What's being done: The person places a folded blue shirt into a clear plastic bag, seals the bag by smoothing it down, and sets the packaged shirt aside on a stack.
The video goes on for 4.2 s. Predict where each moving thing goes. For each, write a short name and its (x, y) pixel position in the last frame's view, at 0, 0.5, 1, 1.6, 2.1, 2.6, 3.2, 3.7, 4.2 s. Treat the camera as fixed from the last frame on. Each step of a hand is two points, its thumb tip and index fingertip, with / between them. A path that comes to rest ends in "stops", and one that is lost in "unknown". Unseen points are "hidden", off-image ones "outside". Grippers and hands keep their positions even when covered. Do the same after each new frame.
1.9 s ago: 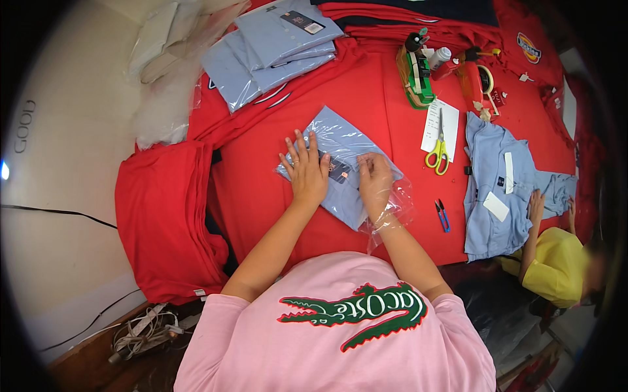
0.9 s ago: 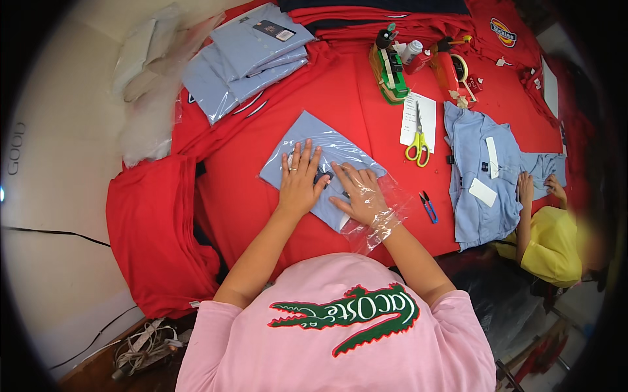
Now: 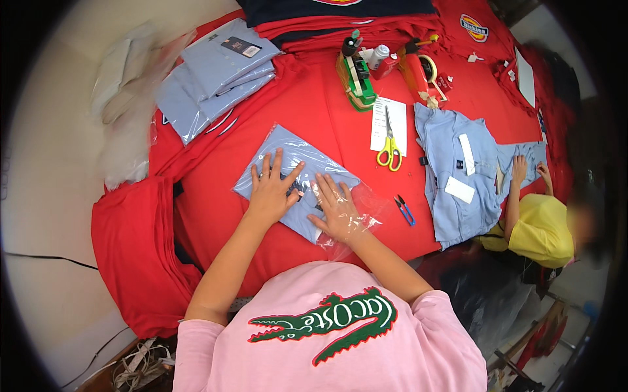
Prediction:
folded blue shirt in clear plastic bag: (297, 183) (293, 186) (327, 151) (281, 203) (293, 238) (296, 235) (294, 238) (291, 225) (282, 228)
left hand: (295, 192)/(297, 162) (348, 200)/(355, 183) (290, 78)/(285, 73) (280, 259)/(280, 255) (294, 287)/(293, 274) (324, 248)/(318, 223) (317, 302)/(310, 293) (273, 247)/(278, 252) (282, 240)/(270, 222)
right hand: (311, 216)/(314, 183) (368, 258)/(370, 244) (427, 139)/(370, 97) (346, 245)/(337, 242) (354, 276)/(353, 273) (357, 292)/(356, 290) (341, 265)/(340, 263) (320, 217)/(315, 210) (291, 246)/(274, 228)

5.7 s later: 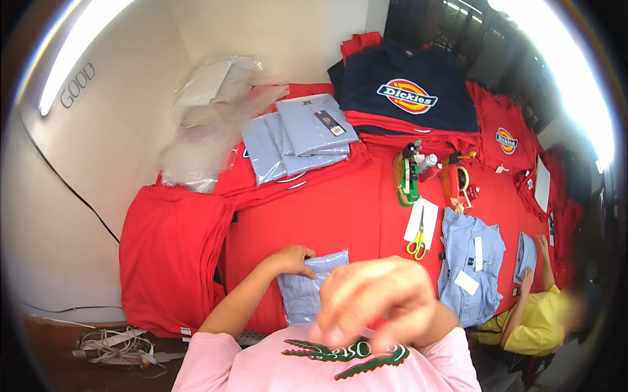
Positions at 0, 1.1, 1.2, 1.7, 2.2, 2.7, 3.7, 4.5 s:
folded blue shirt in clear plastic bag: (312, 286) (318, 138) (318, 138) (326, 160) (326, 269) (325, 270) (330, 269) (330, 254)
left hand: (313, 277)/(309, 265) (337, 200)/(335, 198) (327, 180)/(331, 181) (317, 185)/(320, 181) (294, 268)/(285, 253) (289, 247)/(285, 262) (299, 246)/(288, 231) (315, 261)/(322, 251)
right hand: (368, 357)/(335, 342) (346, 291)/(345, 293) (349, 280)/(348, 280) (351, 274)/(349, 274) (358, 276)/(357, 270) (329, 270)/(322, 256) (381, 269)/(379, 263) (371, 260)/(379, 253)

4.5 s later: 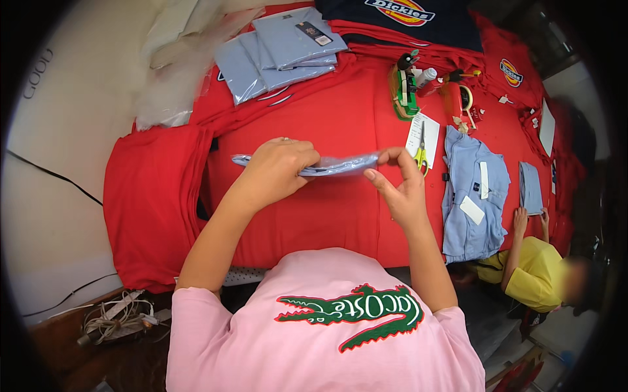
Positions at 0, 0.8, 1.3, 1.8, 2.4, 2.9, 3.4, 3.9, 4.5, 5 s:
folded blue shirt in clear plastic bag: (319, 167) (315, 184) (315, 188) (320, 185) (300, 187) stops
left hand: (304, 179)/(310, 166) (285, 200)/(301, 177) (294, 211)/(306, 177) (295, 192)/(307, 174) (341, 179)/(332, 172) (377, 224)/(366, 209) (370, 221)/(368, 212) (279, 180)/(280, 165) stops
right hand: (367, 174)/(377, 165) (333, 193)/(322, 178) (329, 198)/(327, 197) (374, 195)/(376, 195) (379, 210)/(375, 203) (376, 233)/(371, 216) (319, 215)/(308, 193) (308, 218)/(298, 179) (297, 209)/(293, 168) (294, 204)/(291, 165)

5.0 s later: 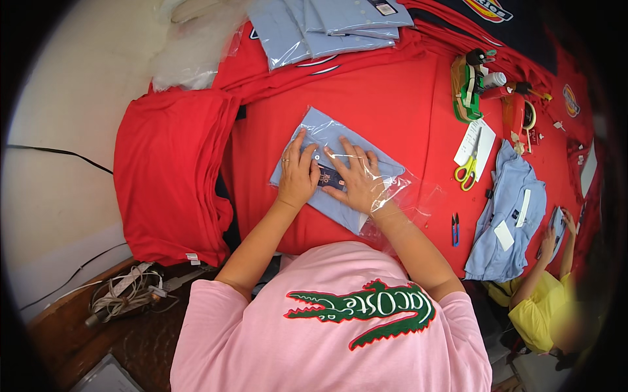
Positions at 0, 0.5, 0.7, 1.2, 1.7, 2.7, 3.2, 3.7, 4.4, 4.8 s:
folded blue shirt in clear plastic bag: (337, 171) (338, 170) (344, 170) (341, 169) (356, 179) (344, 183) (347, 186) (350, 195) (348, 189) (346, 186)
left hand: (313, 161)/(314, 144) (319, 162)/(318, 134) (327, 160)/(317, 131) (324, 151)/(325, 118) (330, 174)/(330, 168) (302, 245)/(318, 225) (320, 256)/(324, 249) (324, 208)/(324, 185) (351, 248)/(354, 221) (306, 213)/(307, 212)
right hand: (326, 189)/(329, 147) (344, 184)/(349, 148) (391, 210)/(388, 189) (407, 226)/(404, 227) (389, 190)/(379, 182) (380, 243)/(363, 233) (381, 254)/(378, 249) (378, 255)/(378, 252) (374, 250)/(373, 247) (377, 199)/(373, 199)

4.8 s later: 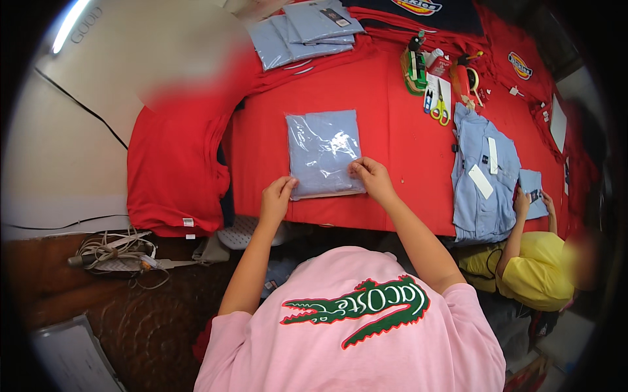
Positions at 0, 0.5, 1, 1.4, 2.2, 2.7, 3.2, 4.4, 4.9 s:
folded blue shirt in clear plastic bag: (325, 155) (322, 149) (322, 142) (323, 139) (321, 138) (321, 125) (354, 126) (316, 23) (316, 23)
left hand: (293, 180)/(294, 183) (294, 162)/(289, 164) (327, 146)/(328, 125) (328, 151)/(328, 131) (324, 184)/(326, 154) (309, 172)/(320, 146) (319, 139)/(326, 130) (228, 73)/(222, 69) (217, 65)/(216, 63)
right hand: (353, 164)/(350, 167) (351, 155)/(358, 157) (329, 152)/(335, 126) (330, 159)/(335, 133) (337, 185)/(336, 146) (346, 163)/(333, 146) (387, 99)/(376, 95) (377, 132)/(378, 125) (344, 127)/(345, 120)

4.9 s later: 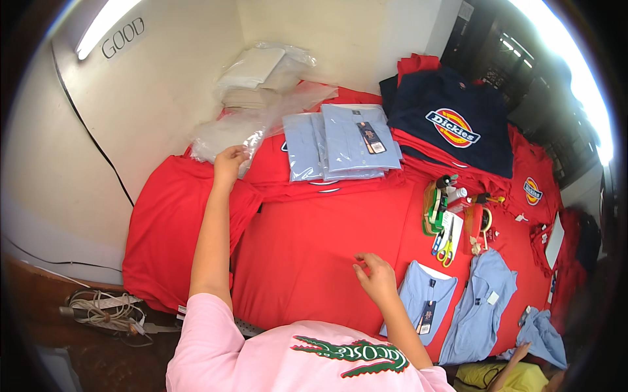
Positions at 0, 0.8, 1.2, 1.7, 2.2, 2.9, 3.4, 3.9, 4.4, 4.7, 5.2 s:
folded blue shirt with dark tag: (422, 302) (422, 302) (422, 302) (422, 302) (422, 302) (422, 302) (422, 302) (422, 302) (406, 291) (394, 321) (395, 332)
clear plastic bag: (238, 139) (303, 260) (273, 241) (289, 262) stops
clear plastic bag: (240, 137) (346, 257) (416, 260) (423, 330) (391, 384) outside outside (379, 391) (374, 370) (358, 381) (389, 385)
left hand: (246, 153)/(246, 148) (280, 246)/(278, 247) (246, 257)/(242, 255) (407, 356)/(418, 342) outside outside outside/(386, 388) outside/(356, 389) (430, 272)/(431, 251) (418, 309)/(422, 291) (371, 384)/(378, 372)
right hand: (356, 267)/(359, 259) (370, 263)/(366, 258) (444, 292)/(447, 285) (401, 355)/(408, 356) outside outside outside outside (377, 388)/(375, 384) outside (397, 381)/(396, 378)

